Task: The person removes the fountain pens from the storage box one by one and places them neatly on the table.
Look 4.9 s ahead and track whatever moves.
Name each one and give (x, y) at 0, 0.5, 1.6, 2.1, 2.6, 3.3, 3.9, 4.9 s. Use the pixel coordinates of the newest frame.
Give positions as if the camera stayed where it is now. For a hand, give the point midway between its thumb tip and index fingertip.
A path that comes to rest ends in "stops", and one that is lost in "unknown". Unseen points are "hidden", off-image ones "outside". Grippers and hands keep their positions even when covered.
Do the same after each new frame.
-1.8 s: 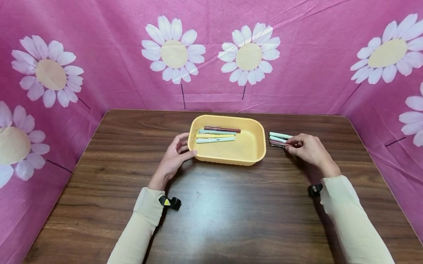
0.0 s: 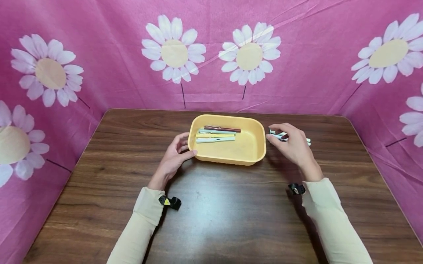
pale blue fountain pen: (215, 140) (215, 140) (215, 140) (215, 140) (215, 141) (216, 141) (217, 140) (233, 133)
right hand: (274, 132) (243, 135) (221, 136) (217, 140) (217, 145) (216, 142) (216, 140) (236, 134)

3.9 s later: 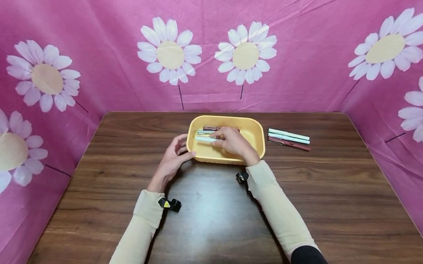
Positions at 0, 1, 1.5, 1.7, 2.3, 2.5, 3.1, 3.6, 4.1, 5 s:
pale blue fountain pen: (215, 141) (231, 134) (241, 133) (245, 133) (256, 135) (260, 134) (265, 135) (265, 135) (267, 135) (281, 139)
right hand: (214, 140) (234, 134) (245, 133) (249, 133) (260, 135) (264, 134) (269, 135) (269, 135) (272, 135) (285, 139)

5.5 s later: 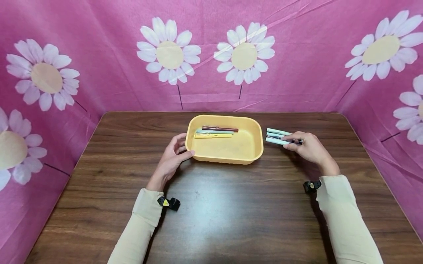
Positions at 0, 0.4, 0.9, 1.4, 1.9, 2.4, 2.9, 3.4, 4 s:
right hand: (289, 143) (289, 146) (290, 148) (289, 148) (288, 141) (272, 132) (252, 132) (227, 137) (212, 138)

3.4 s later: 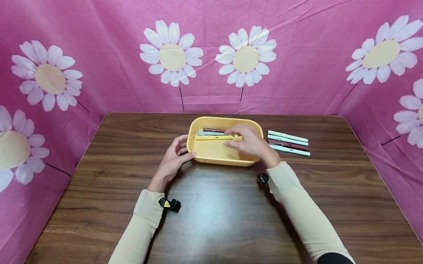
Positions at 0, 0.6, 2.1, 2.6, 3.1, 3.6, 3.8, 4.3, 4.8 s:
yellow fountain pen: (214, 137) (214, 137) (214, 141) (219, 139) (231, 139) (236, 137) (240, 137) (249, 137) (256, 138)
right hand: (229, 139) (213, 139) (214, 141) (220, 140) (233, 139) (240, 137) (244, 137) (253, 137) (262, 138)

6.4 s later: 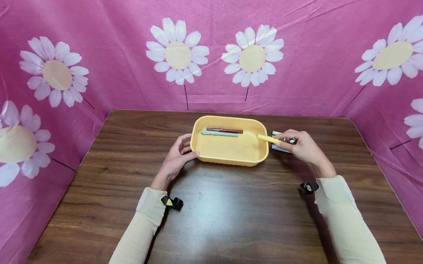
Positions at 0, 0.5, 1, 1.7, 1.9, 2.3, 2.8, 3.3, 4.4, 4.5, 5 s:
yellow fountain pen: (276, 141) (284, 145) (296, 150) (296, 157) (296, 157) (295, 156) (294, 155) (301, 156) stops
right hand: (280, 142) (287, 143) (296, 147) (296, 154) (297, 154) (297, 154) (298, 154) (298, 150) (273, 138) (268, 137) (245, 135)

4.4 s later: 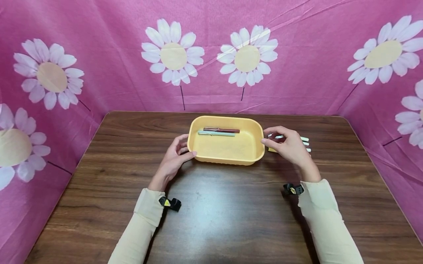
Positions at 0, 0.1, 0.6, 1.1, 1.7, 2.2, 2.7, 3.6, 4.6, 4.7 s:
right hand: (268, 137) (264, 136) (241, 135) (232, 132) (220, 132) (215, 134) (215, 140) (219, 139) (221, 136) (221, 136)

